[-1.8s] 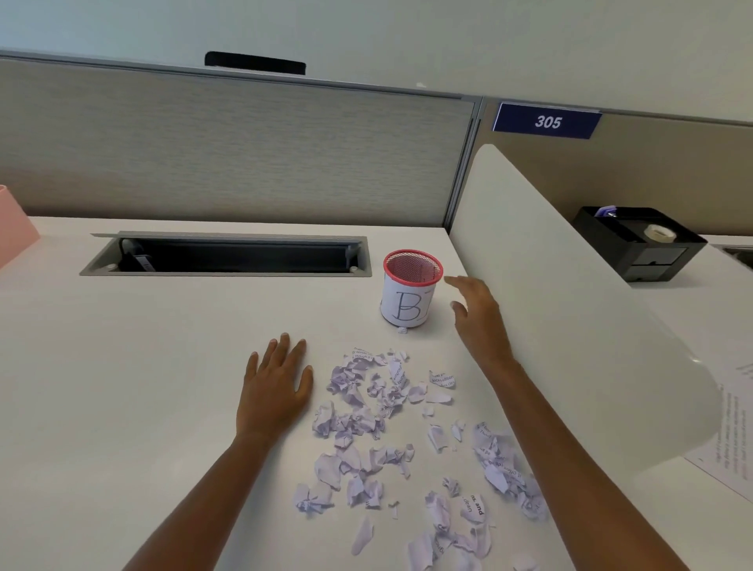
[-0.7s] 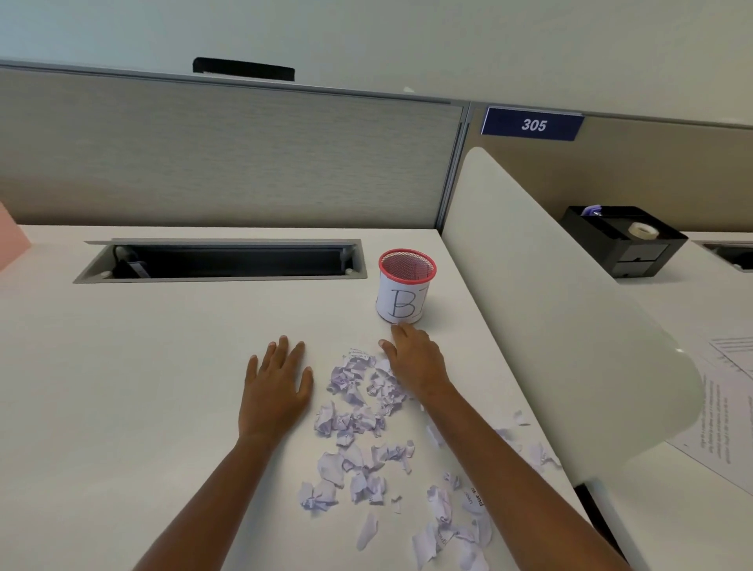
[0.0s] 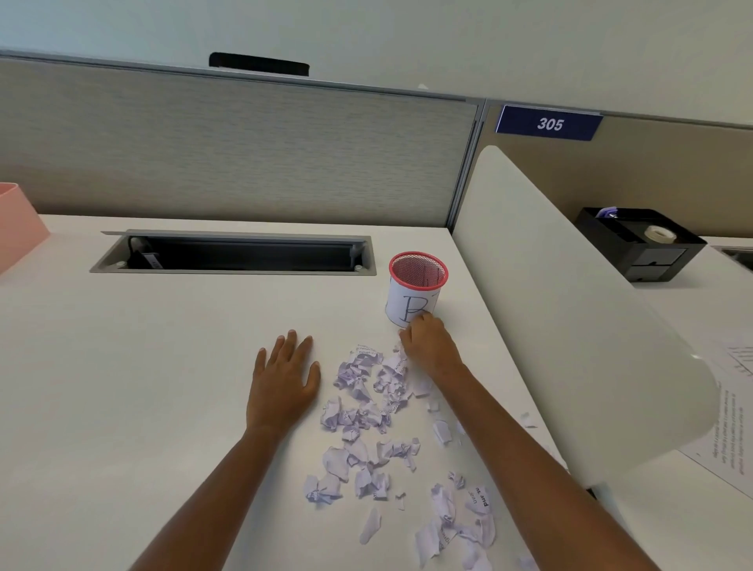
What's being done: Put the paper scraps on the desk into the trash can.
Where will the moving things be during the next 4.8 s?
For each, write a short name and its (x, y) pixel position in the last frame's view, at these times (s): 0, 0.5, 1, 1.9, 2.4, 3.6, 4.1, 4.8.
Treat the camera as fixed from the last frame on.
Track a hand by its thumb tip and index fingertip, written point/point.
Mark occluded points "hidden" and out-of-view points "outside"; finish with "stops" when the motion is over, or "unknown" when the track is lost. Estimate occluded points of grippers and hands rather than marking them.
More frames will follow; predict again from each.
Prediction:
right hand: (403, 327)/(412, 324) (386, 352)/(389, 332) (398, 349)/(385, 344) (379, 299)/(369, 293) (367, 361)/(355, 354) (345, 359)/(345, 334) (367, 352)/(353, 350) (418, 266)/(406, 252)

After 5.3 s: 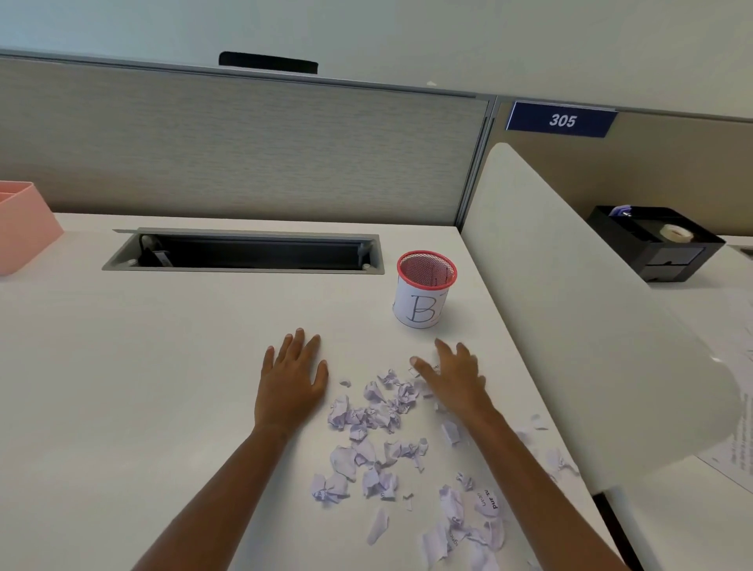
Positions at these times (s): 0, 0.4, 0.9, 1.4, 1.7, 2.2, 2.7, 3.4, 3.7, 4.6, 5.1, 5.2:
bunch of white paper scraps: (412, 367) (388, 363) (387, 337) (423, 267) hidden hidden hidden hidden hidden hidden hidden hidden
bunch of white paper scraps: (402, 394) (402, 394) (402, 394) (402, 394) (402, 394) (387, 390) (404, 302) hidden hidden hidden hidden hidden
bunch of white paper scraps: (341, 413) (341, 413) (341, 413) (341, 413) (341, 413) (341, 413) (341, 413) (341, 413) (343, 413) (400, 325) hidden hidden
right hand: (415, 358)/(435, 340) (380, 377)/(371, 367) (392, 328)/(380, 322) (427, 264)/(418, 256) (418, 312)/(404, 298) (395, 391)/(378, 385) (404, 298)/(399, 298) (377, 334)/(383, 313) (330, 405)/(341, 366) (392, 323)/(384, 319) (423, 269)/(416, 255) (419, 283)/(410, 268)

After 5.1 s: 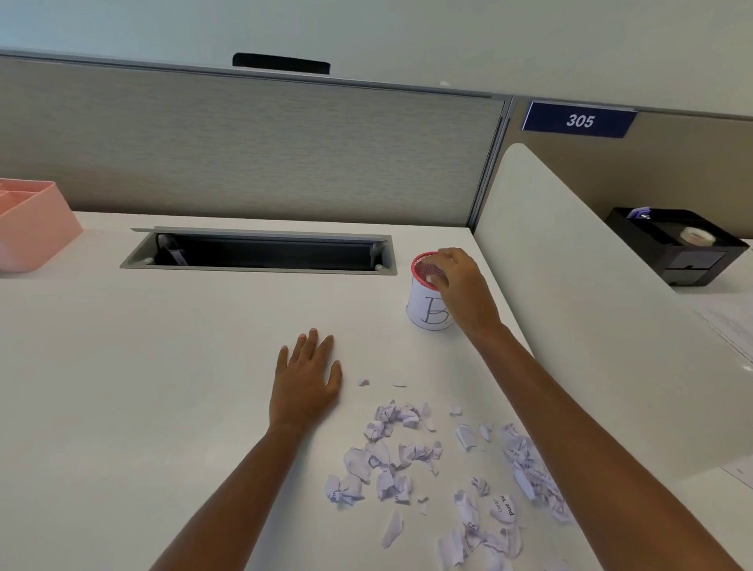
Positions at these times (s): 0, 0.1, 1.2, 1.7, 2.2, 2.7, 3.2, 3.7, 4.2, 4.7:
bunch of white paper scraps: (387, 414) (387, 414) (397, 370) (437, 280) hidden hidden hidden hidden hidden hidden
bunch of white paper scraps: (409, 417) (409, 417) (409, 417) (409, 417) (409, 417) (373, 390) (359, 398) (402, 343) (433, 266) hidden
right hand: (438, 271)/(430, 257) (434, 284)/(425, 270) (390, 368)/(377, 363) (441, 271)/(432, 253) (392, 416)/(407, 370) (355, 405)/(369, 373) (358, 396)/(352, 382) (399, 342)/(388, 340) (432, 266)/(430, 262) (397, 355)/(389, 344)

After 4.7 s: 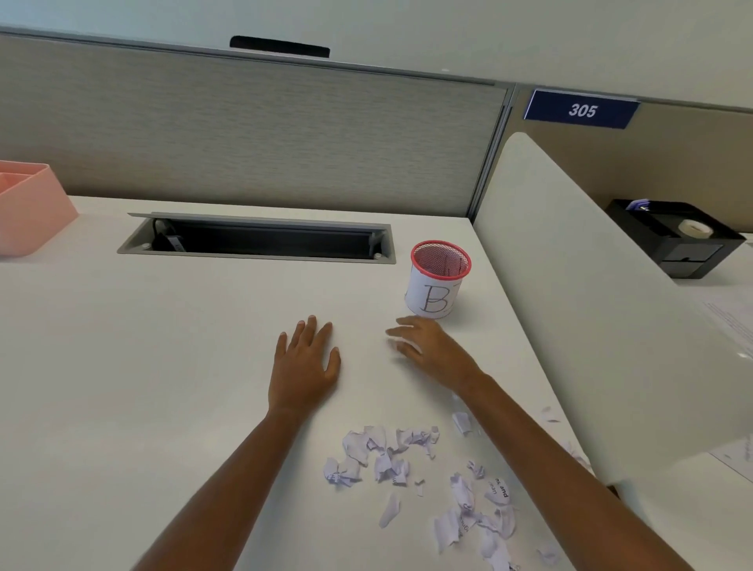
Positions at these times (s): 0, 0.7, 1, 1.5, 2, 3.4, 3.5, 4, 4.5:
bunch of white paper scraps: (462, 420) (456, 416) (453, 414) (437, 366) (444, 249) hidden hidden hidden hidden
bunch of white paper scraps: (522, 446) (522, 446) (522, 446) (522, 446) (522, 446) (481, 426) (471, 420) (448, 374) (454, 260)
left hand: (331, 346)/(326, 316) (330, 347)/(326, 318) (331, 347)/(326, 319) (331, 347)/(326, 317) (332, 347)/(327, 317) (321, 382)/(320, 351) (320, 382)/(321, 354) (324, 371)/(315, 339) (330, 353)/(322, 321)
right hand: (395, 342)/(387, 332) (446, 425)/(437, 379) (462, 407)/(440, 396) (440, 365)/(430, 365) (443, 251)/(437, 244) (497, 422)/(478, 398) (491, 417)/(468, 393) (461, 373)/(450, 365) (460, 263)/(454, 258)

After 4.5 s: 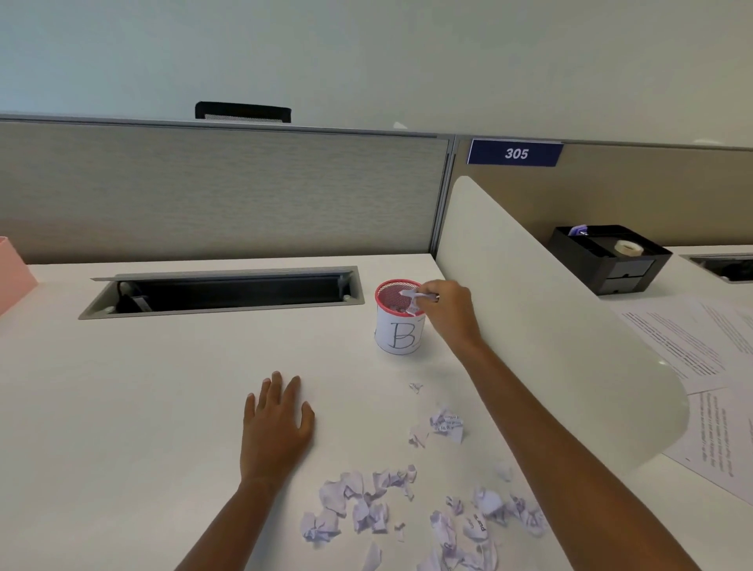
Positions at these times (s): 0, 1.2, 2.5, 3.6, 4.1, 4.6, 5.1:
bunch of white paper scraps: (446, 425) hidden (405, 317) hidden hidden hidden hidden
bunch of tiny paper scraps: hidden hidden (402, 435) (402, 435) (396, 382) (391, 333) hidden
right hand: (420, 299)/(415, 296) (384, 417)/(396, 386) (409, 313)/(399, 310) (391, 434)/(395, 399) (411, 445)/(385, 430) (402, 326)/(395, 328) (427, 316)/(408, 294)

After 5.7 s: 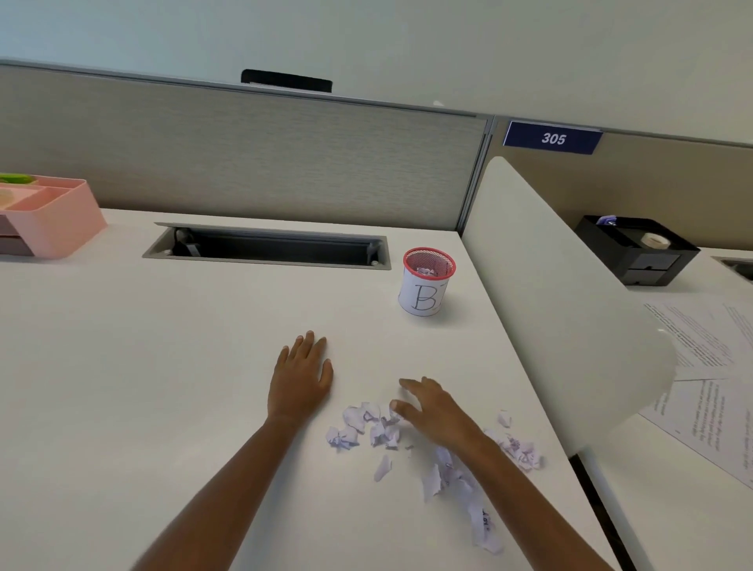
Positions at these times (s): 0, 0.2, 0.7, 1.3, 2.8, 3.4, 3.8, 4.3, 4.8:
bunch of white paper scraps: (389, 418) (376, 417) (393, 387) (431, 246) hidden hidden hidden hidden hidden
bunch of white paper scraps: (349, 429) (349, 429) (349, 429) (349, 429) (349, 429) (372, 399) (416, 313) (427, 260) hidden
right hand: (391, 398)/(395, 375) (369, 425)/(370, 394) (402, 381)/(387, 375) (432, 247)/(422, 236) (323, 439)/(331, 396) (383, 394)/(365, 390) (414, 311)/(403, 304) (428, 250)/(421, 245) (441, 284)/(429, 274)

